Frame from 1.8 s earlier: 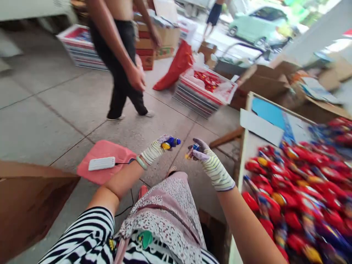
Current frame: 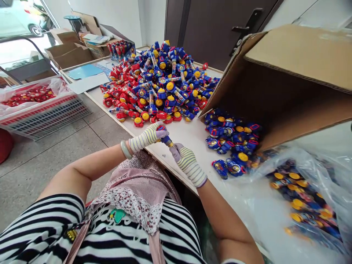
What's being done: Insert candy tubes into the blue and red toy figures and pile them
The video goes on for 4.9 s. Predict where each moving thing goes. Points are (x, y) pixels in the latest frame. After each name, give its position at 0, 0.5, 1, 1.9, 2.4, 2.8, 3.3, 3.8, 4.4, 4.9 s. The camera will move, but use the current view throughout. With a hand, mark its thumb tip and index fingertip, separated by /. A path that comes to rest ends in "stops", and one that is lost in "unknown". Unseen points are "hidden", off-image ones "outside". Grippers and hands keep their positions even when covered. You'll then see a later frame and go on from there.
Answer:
blue toy figure: (163, 135) (179, 137) hidden hidden hidden hidden hidden hidden hidden hidden
candy tube: (173, 149) (185, 153) hidden hidden hidden hidden hidden hidden hidden hidden
blue toy figure: (220, 169) (220, 169) (220, 169) (207, 162) (211, 162) (209, 160) (206, 157) (207, 154) (199, 151) (195, 136)
candy tube: hidden hidden hidden hidden hidden hidden hidden (232, 178) (203, 170) (203, 154)
left hand: (169, 131)/(165, 131) (186, 135)/(181, 136) unknown
right hand: (169, 145)/(170, 149) (181, 147)/(180, 153) (198, 155)/(194, 152) (324, 185)/(330, 194) (309, 183)/(311, 184) (266, 183)/(269, 179) (267, 213)/(278, 211) (230, 177)/(231, 172) (200, 163)/(195, 165) (203, 164)/(203, 159)

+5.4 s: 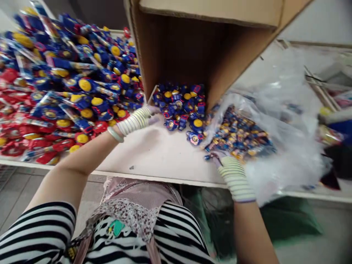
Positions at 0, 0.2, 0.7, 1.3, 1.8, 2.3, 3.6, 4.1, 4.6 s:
blue toy figure: hidden (172, 125) (168, 145) (159, 147) (153, 148) hidden hidden hidden hidden
candy tube: (213, 155) (212, 158) (193, 153) (173, 162) (168, 166) hidden hidden hidden hidden
blue toy figure: hidden hidden hidden hidden hidden hidden (163, 144) (146, 130) hidden
candy tube: hidden hidden hidden hidden hidden hidden (175, 160) (162, 145) hidden
right hand: (212, 155)/(208, 150) (213, 160)/(209, 152) (190, 154)/(191, 149) (169, 154)/(164, 162) (166, 155)/(160, 162) (218, 145)/(218, 140) (171, 150)/(167, 159) (170, 147)/(164, 148) (226, 145)/(224, 139)

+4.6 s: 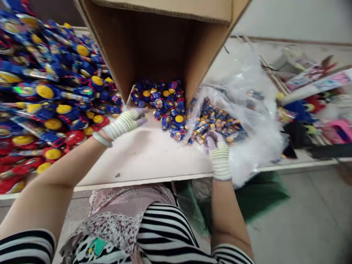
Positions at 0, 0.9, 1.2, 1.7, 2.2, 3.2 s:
candy tube: hidden (172, 145) (160, 147) (156, 149) (156, 149) hidden
candy tube: hidden hidden (159, 162) (145, 175) (145, 175) (152, 158)
left hand: (149, 117)/(148, 109) (153, 128)/(153, 130) (146, 130)/(144, 124) (150, 132)/(147, 123) (152, 130)/(149, 122) (157, 120)/(160, 110)
right hand: (207, 136)/(205, 131) (167, 148)/(172, 141) (155, 148)/(157, 143) (149, 148)/(152, 148) (149, 148)/(154, 151) (154, 160)/(153, 155)

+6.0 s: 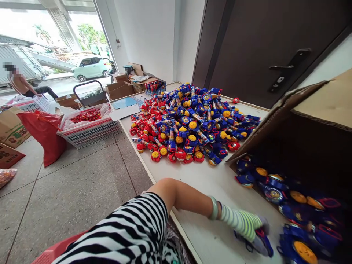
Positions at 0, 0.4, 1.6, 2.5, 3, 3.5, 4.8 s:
blue toy figure: (260, 241) (227, 204) (229, 209) hidden hidden hidden hidden
blue toy figure: hidden hidden (246, 184) (246, 184) (252, 218) (243, 218) (233, 215)
candy tube: hidden hidden hidden hidden outside outside (229, 240)
left hand: (263, 251)/(271, 245) (242, 199)/(233, 201) (240, 209)/(237, 205) unknown

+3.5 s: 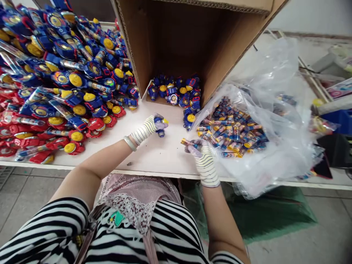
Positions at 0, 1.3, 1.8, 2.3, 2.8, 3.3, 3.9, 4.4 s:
blue toy figure: (160, 125) (150, 129) hidden hidden hidden hidden hidden hidden
candy tube: (190, 144) (161, 144) hidden hidden hidden hidden hidden hidden
blue toy figure: hidden hidden hidden (158, 88) (156, 117) (156, 130) (157, 135) (156, 139)
candy tube: hidden hidden hidden (204, 133) (187, 140) (171, 141) (169, 147) (167, 153)
left hand: (168, 127)/(165, 123) (157, 127)/(155, 117) (61, 26)/(45, 21) (166, 101)/(163, 84) (158, 117)/(155, 109) (159, 125)/(160, 125) (163, 128)/(161, 130) (162, 134)/(160, 135)
right hand: (186, 143)/(191, 140) (154, 143)/(157, 146) unknown

